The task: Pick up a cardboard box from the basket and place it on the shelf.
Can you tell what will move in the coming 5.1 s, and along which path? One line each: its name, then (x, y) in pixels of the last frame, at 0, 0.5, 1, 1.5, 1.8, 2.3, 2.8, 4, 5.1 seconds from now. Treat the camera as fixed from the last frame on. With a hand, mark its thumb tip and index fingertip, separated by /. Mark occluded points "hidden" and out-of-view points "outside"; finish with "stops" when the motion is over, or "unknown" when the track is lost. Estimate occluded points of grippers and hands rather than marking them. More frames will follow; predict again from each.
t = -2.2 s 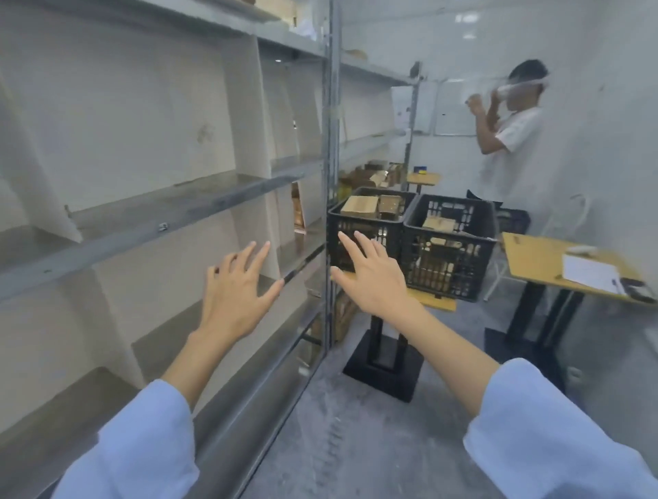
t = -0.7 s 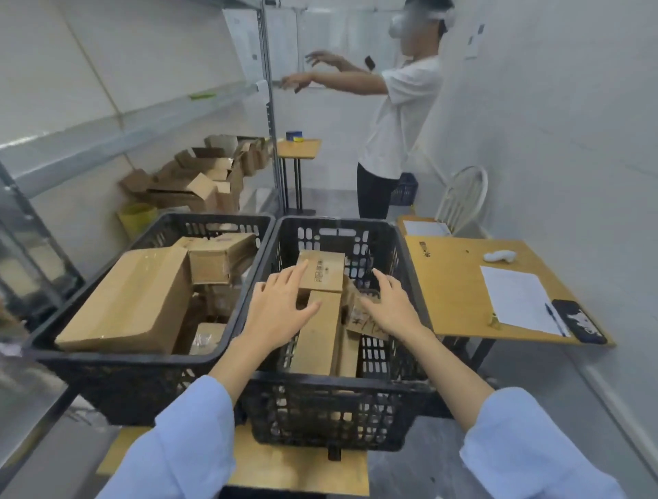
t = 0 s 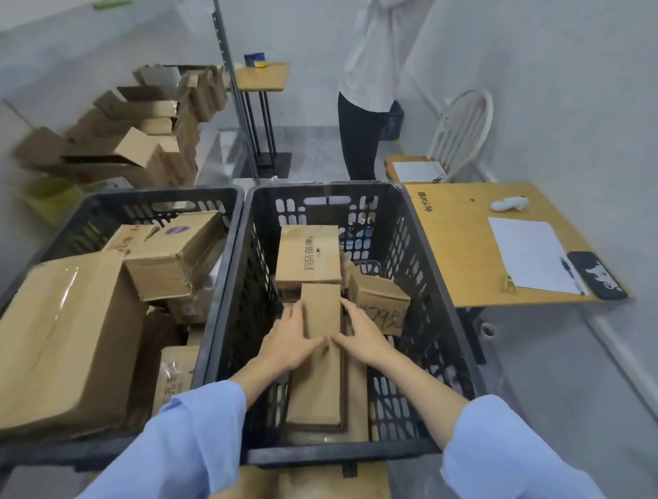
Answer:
long narrow cardboard box: (319, 358) (323, 345) (314, 292) (260, 262) (144, 349) hidden hidden hidden hidden
left hand: (327, 334)/(302, 296) (323, 333)/(303, 293) (304, 292)/(265, 235) (274, 313)/(214, 257) (163, 383)/(52, 309) unknown
right hand: (328, 333)/(338, 297) (326, 331)/(342, 289) (316, 288)/(336, 238) (267, 299)/(285, 215) (182, 382)/(202, 258) outside unknown

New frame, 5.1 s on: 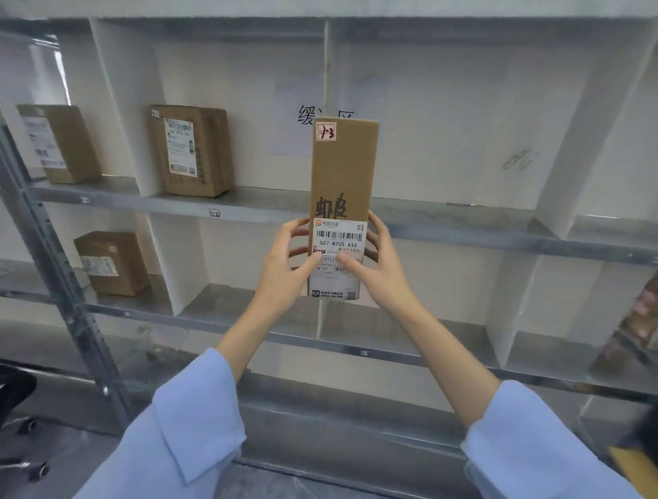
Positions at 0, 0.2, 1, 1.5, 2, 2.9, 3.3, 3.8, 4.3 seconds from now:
long narrow cardboard box: (341, 209) (356, 178) (360, 151) stops
left hand: (320, 250)/(311, 218) (320, 227)/(311, 194) (308, 204)/(300, 177) (308, 216)/(301, 184) (397, 279)/(393, 243) outside outside outside outside
right hand: (338, 255)/(366, 212) (352, 220)/(379, 186) (358, 181)/(376, 155) (371, 181)/(387, 159) (466, 261)/(485, 234) outside unknown

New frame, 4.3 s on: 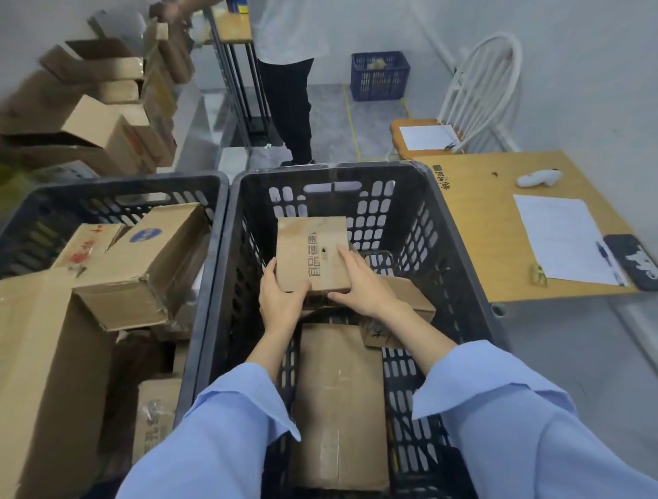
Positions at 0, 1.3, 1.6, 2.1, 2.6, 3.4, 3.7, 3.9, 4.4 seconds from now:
square printed cardboard box: (313, 256) (197, 274) outside hidden hidden hidden hidden hidden hidden
left hand: (308, 282)/(276, 258) (220, 453)/(25, 414) unknown
right hand: (327, 294)/(340, 242) (292, 393)/(310, 209) outside unknown

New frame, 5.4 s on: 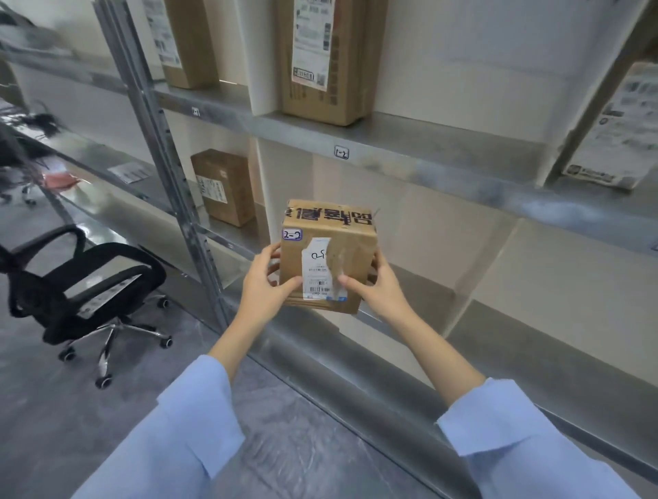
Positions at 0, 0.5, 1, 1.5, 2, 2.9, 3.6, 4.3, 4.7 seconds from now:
square printed cardboard box: (327, 256) (329, 239) stops
left hand: (300, 277)/(283, 242) (296, 240)/(286, 212) (298, 236)/(291, 214) (303, 235)/(307, 208) (396, 291)/(416, 258) unknown
right hand: (338, 278)/(361, 243) (328, 246)/(350, 226) (325, 246)/(350, 230) (344, 245)/(370, 234) (440, 314)/(481, 301) unknown

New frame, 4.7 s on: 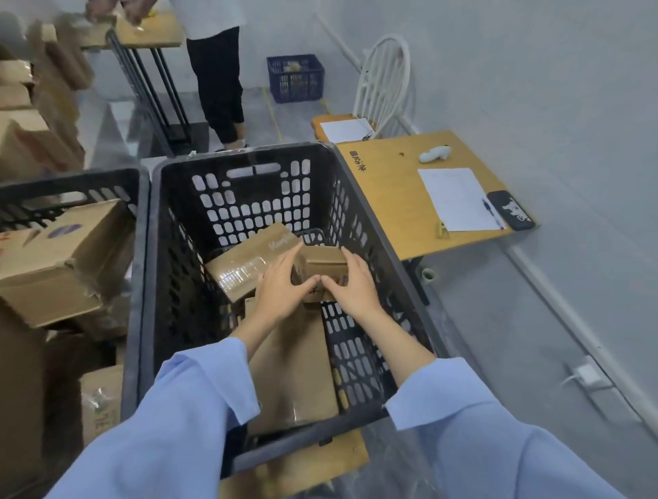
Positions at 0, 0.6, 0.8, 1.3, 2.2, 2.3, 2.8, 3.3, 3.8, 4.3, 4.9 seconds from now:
small cardboard box with handwritten numbers: (322, 272) (318, 271) (318, 271) (316, 271) (301, 247) (296, 246) (241, 285) hidden hidden hidden hidden
left hand: (318, 271)/(298, 239) (309, 283)/(300, 262) (306, 284)/(299, 265) (303, 287)/(295, 266) (286, 277)/(271, 239) (281, 280)/(261, 234) (220, 336)/(147, 268) unknown
right hand: (321, 273)/(343, 245) (334, 272)/(343, 243) (331, 275)/(340, 246) (328, 279)/(342, 247) (311, 275)/(336, 226) (306, 279)/(332, 222) (264, 316)/(271, 225) outside unknown

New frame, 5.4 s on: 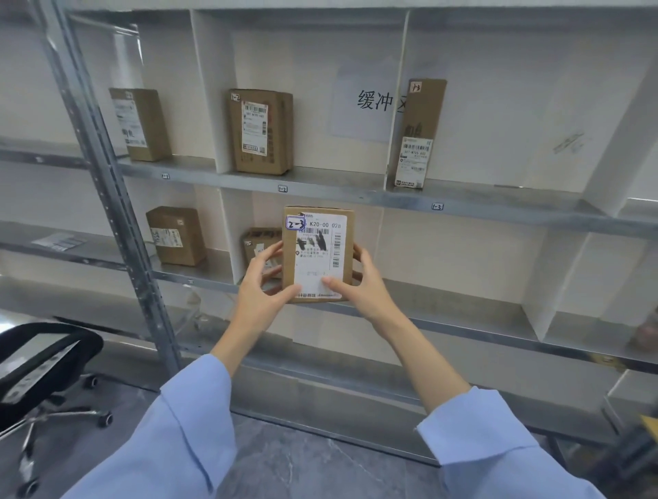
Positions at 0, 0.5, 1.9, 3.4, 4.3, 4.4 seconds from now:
small cardboard box with handwritten numbers: (318, 254) (390, 240) (425, 264) (422, 264) hidden hidden
left hand: (300, 284)/(281, 243) (364, 257)/(355, 226) (405, 284)/(399, 266) (507, 311)/(508, 289) outside outside
right hand: (323, 276)/(346, 240) (399, 248)/(416, 232) (423, 282)/(433, 268) (525, 315)/(543, 304) outside outside

